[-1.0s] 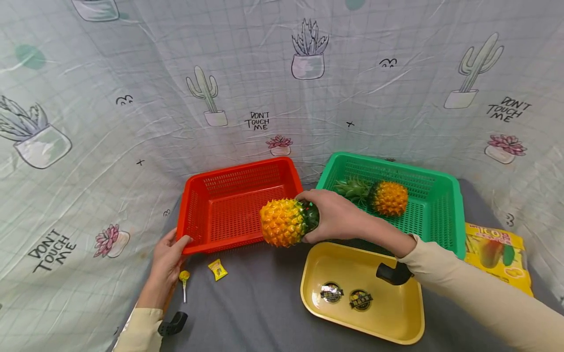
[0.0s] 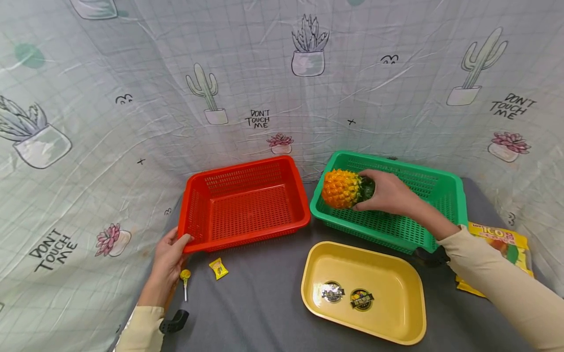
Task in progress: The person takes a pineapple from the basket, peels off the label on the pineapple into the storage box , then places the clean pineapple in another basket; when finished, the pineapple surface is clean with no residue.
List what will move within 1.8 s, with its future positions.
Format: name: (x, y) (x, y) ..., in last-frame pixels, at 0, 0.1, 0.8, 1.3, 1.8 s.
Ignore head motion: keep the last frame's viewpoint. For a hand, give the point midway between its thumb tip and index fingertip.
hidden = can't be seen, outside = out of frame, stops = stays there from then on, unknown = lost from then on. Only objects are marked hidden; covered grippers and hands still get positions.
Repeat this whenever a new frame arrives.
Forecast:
small pineapple: (346, 189) (349, 190) (346, 204) stops
right hand: (355, 192) (358, 193) (356, 208) (356, 208) (359, 211)

